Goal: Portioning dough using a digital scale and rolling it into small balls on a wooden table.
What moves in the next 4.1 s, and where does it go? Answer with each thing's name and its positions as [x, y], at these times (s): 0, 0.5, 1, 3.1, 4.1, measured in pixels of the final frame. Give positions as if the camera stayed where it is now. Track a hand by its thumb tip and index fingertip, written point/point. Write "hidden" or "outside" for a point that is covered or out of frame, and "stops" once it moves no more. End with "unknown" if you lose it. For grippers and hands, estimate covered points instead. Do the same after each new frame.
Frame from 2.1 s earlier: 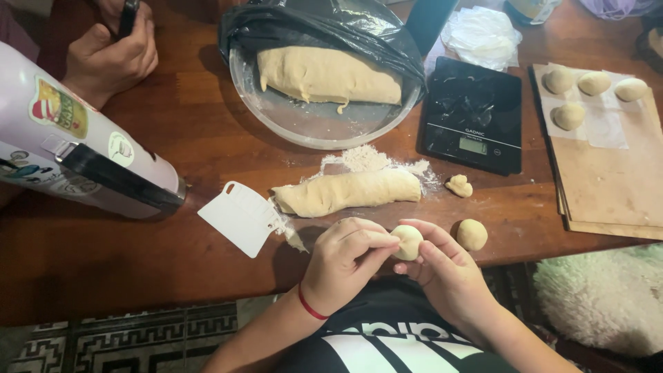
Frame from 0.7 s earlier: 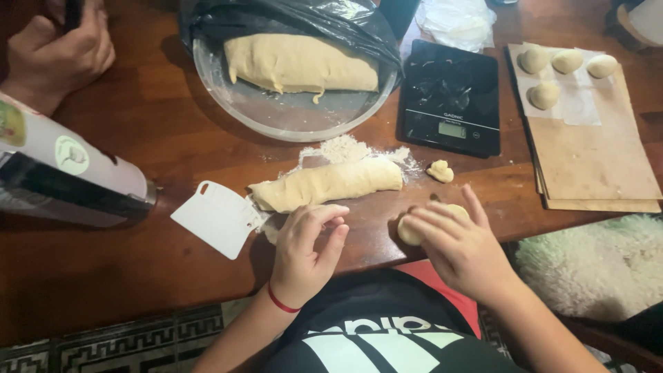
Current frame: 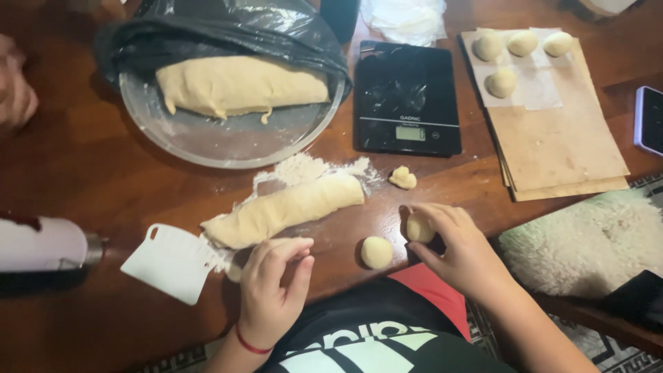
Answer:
round dough ball: [420, 227] [450, 135] [412, 79] [539, 76] [539, 76]
left hand: [307, 259]/[307, 244] [321, 259]/[315, 240] [320, 274]/[307, 243] unknown
right hand: [413, 248]/[412, 209] [444, 147]/[441, 121] [426, 100]/[414, 55] [531, 86]/[532, 62] [433, 19]/[421, 0]

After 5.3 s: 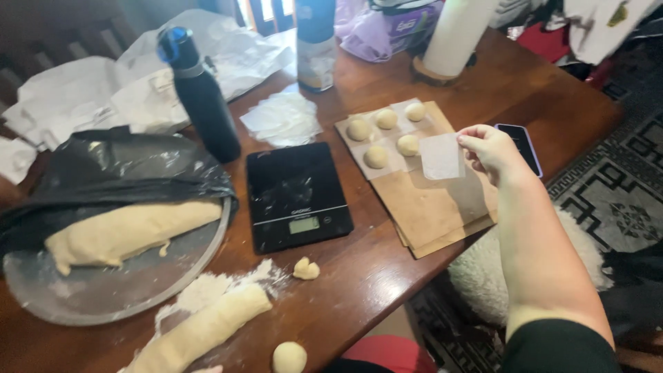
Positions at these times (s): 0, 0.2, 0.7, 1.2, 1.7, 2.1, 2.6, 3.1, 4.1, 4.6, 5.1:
round dough ball: [289, 357] [289, 357] [289, 357] [289, 357] outside [292, 372] [300, 362] [296, 367] [311, 341] [314, 332] [308, 338]
small parchment paper square: [440, 156] [444, 150] [438, 144] hidden hidden hidden [427, 153] stops
right hand: [458, 140]/[458, 138] [455, 132]/[455, 127] [441, 123]/[443, 116] [380, 222]/[370, 211] outside/[247, 371] outside outside/[281, 356] outside/[277, 352] [311, 356]/[293, 335] [314, 356]/[300, 317] [316, 356]/[288, 331]

